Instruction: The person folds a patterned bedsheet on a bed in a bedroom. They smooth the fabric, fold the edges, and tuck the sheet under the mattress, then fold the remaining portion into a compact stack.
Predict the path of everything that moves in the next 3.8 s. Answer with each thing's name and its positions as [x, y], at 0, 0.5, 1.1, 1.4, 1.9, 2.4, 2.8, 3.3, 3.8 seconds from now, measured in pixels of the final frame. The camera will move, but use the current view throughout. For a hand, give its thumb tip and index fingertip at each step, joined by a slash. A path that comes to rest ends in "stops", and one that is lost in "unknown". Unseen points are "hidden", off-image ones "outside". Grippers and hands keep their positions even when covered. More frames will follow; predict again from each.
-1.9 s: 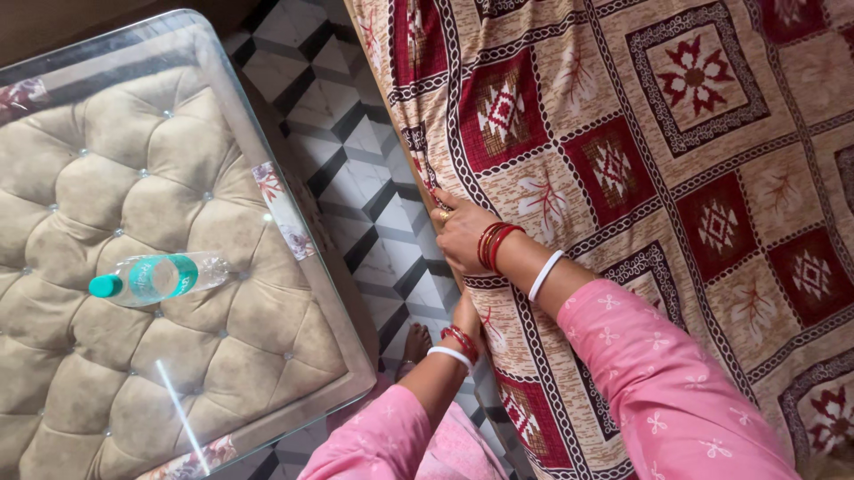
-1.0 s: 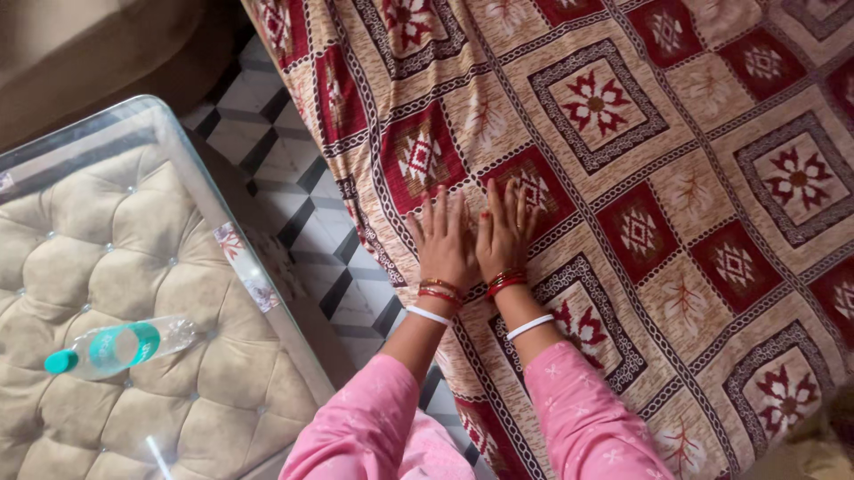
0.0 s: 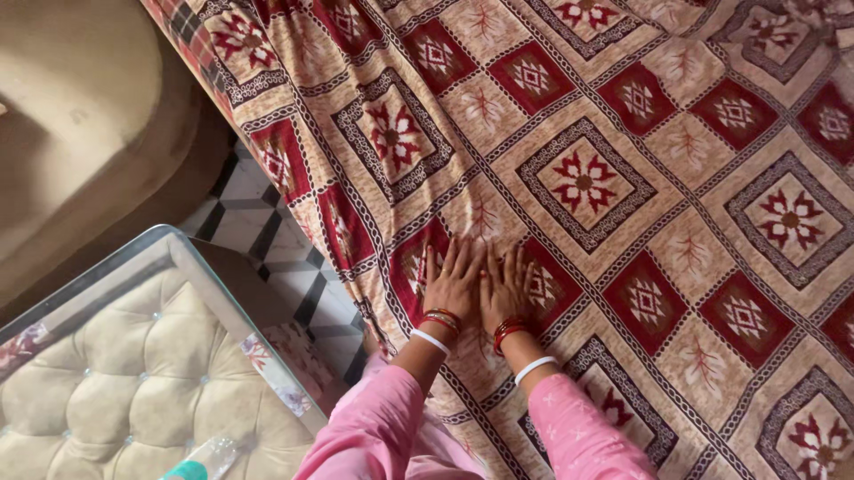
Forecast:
red and beige patterned bedsheet: [587, 200] [521, 170] [535, 141] [510, 117] [485, 106] [500, 133] [482, 148] [486, 164] [480, 166]
left hand: [481, 275]/[481, 243] [393, 206]/[388, 180] [376, 183]/[380, 171] [326, 137]/[321, 121] [271, 88]/[254, 89] [236, 113]/[246, 125] [265, 139]/[268, 139] [265, 143]/[264, 143] [264, 167]/[271, 163]
right hand: [483, 272]/[492, 241] [396, 204]/[401, 172] [390, 211]/[398, 168] [355, 168]/[358, 139] [289, 112]/[296, 89] [257, 94]/[257, 82] [263, 102]/[270, 95] [259, 138]/[250, 114] [277, 179]/[262, 162]

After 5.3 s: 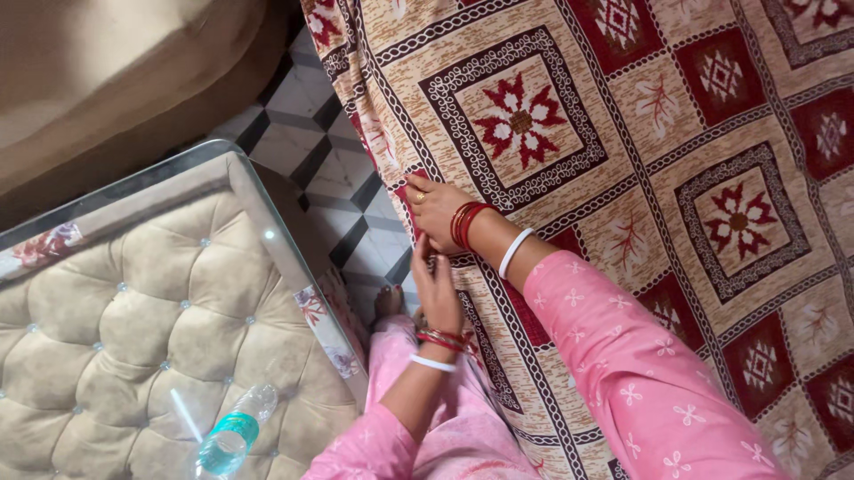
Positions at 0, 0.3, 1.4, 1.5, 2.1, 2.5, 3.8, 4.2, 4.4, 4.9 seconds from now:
red and beige patterned bedsheet: [634, 193] [620, 180] [631, 114] [632, 97] [594, 24] [608, 25] outside outside outside outside
left hand: [442, 259]/[422, 239] [438, 270]/[443, 246] [406, 118]/[397, 112] [403, 97]/[393, 112] outside outside outside outside outside outside
right hand: [428, 242]/[430, 215] [430, 242]/[442, 228] [414, 84]/[405, 45] [408, 48]/[403, 3] outside outside outside outside outside outside

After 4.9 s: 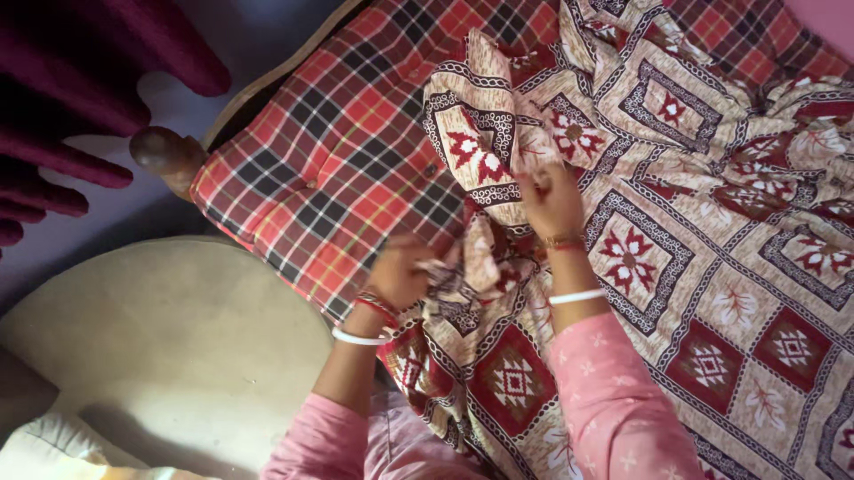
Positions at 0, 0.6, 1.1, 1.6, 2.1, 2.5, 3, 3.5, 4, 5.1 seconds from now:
red and beige patterned bedsheet: [660, 253] [679, 296] [725, 287] [725, 287] [725, 287] [725, 287] [725, 287] [714, 249] [835, 314] [835, 314]
left hand: [415, 270]/[430, 253] [519, 244]/[531, 212] [613, 275]/[631, 251] [635, 286]/[657, 259] [686, 266]/[700, 233] [734, 207]/[752, 183] [721, 189]/[724, 158] [704, 198]/[715, 164] [704, 194]/[698, 172] [787, 90]/[803, 69]
right hand: [519, 182]/[535, 176] [583, 217]/[577, 201] [651, 277]/[647, 256] [679, 286]/[689, 269] [721, 263]/[737, 244] [767, 233]/[790, 209] [804, 221]/[810, 192] [805, 180]/[815, 147] [753, 174]/[756, 154] [742, 186]/[753, 162]

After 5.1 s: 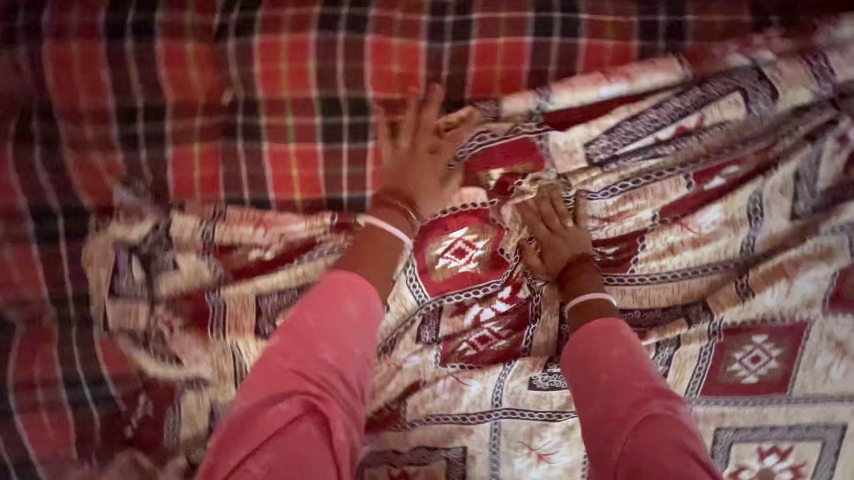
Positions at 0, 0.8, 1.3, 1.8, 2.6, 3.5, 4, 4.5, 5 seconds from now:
red and beige patterned bedsheet: [534, 307] [534, 307] [534, 307] [534, 307] [534, 307] [534, 307] [534, 307] [560, 353] [539, 342]
left hand: [470, 164]/[476, 114] [444, 157]/[449, 112] [499, 127]/[483, 77] [481, 137]/[479, 82] [542, 129]/[580, 86] [522, 126]/[564, 85] [516, 126]/[556, 88] [537, 115]/[562, 49] [458, 23]/[445, 3]
right hand: [522, 245]/[521, 201] [508, 254]/[498, 211] [509, 250]/[499, 208] [521, 233]/[520, 193] [565, 159]/[610, 146] [560, 181]/[594, 159] [561, 181]/[596, 157] [427, 169]/[506, 184] [339, 124]/[374, 101]

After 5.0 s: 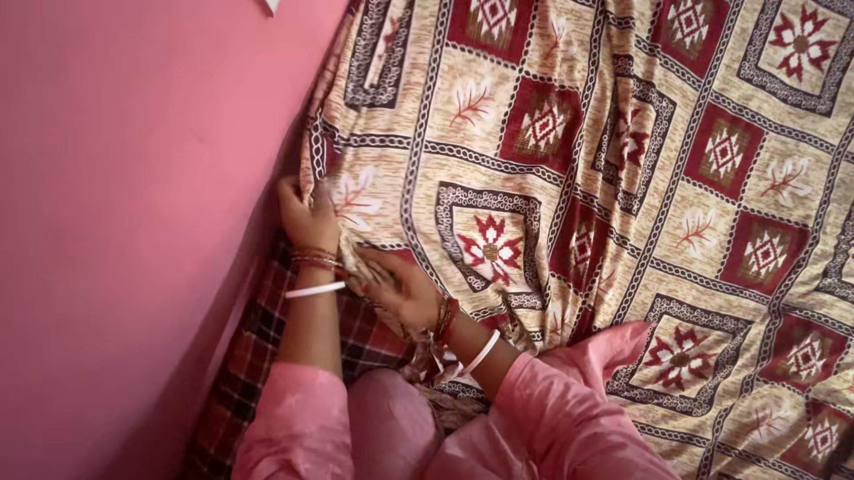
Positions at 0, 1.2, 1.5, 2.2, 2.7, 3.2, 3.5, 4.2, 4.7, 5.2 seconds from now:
red and beige patterned bedsheet: [600, 200] [588, 221] [599, 215] [558, 195] [562, 184] [554, 168] [547, 158] [556, 146] [563, 154] [567, 150]
left hand: [334, 177]/[314, 180] [308, 227]/[294, 217] [301, 229]/[285, 207] [392, 210]/[401, 192] [327, 179]/[334, 196] [342, 184]/[342, 193] [340, 175]/[343, 192] [317, 175]/[317, 178] [312, 174]/[313, 171] [327, 157]/[308, 148]
right hand: [374, 292]/[365, 259] [393, 241]/[393, 229] [372, 247]/[368, 238] [330, 271]/[326, 259] [384, 158]/[370, 128] [346, 149]/[363, 141] [344, 148]/[363, 146] [336, 164]/[341, 142] [326, 176]/[344, 153] [327, 160]/[330, 148]

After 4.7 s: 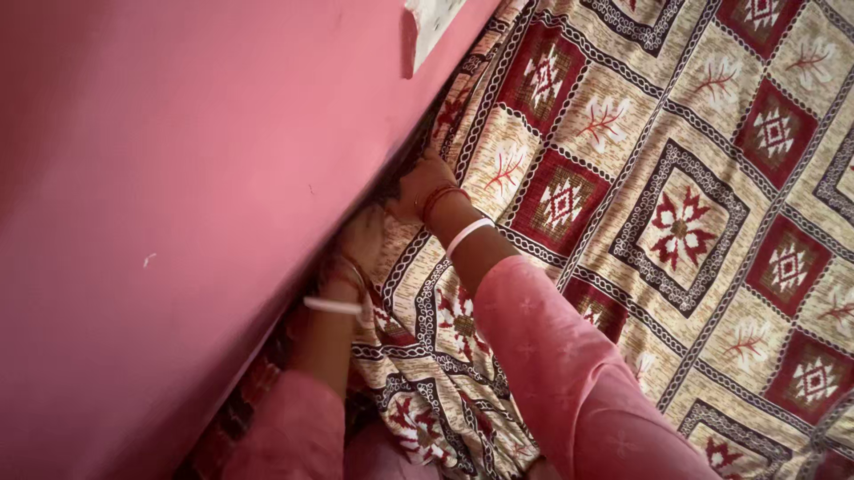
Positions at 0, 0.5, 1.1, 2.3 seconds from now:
red and beige patterned bedsheet: [634, 233] [638, 230] [665, 227] [719, 169]
left hand: [377, 202]/[375, 196] [386, 181]/[366, 166] [481, 88]/[493, 65] outside
right hand: [387, 205]/[407, 183] [397, 193]/[400, 180] [577, 135]/[592, 103] [570, 150]/[580, 118]

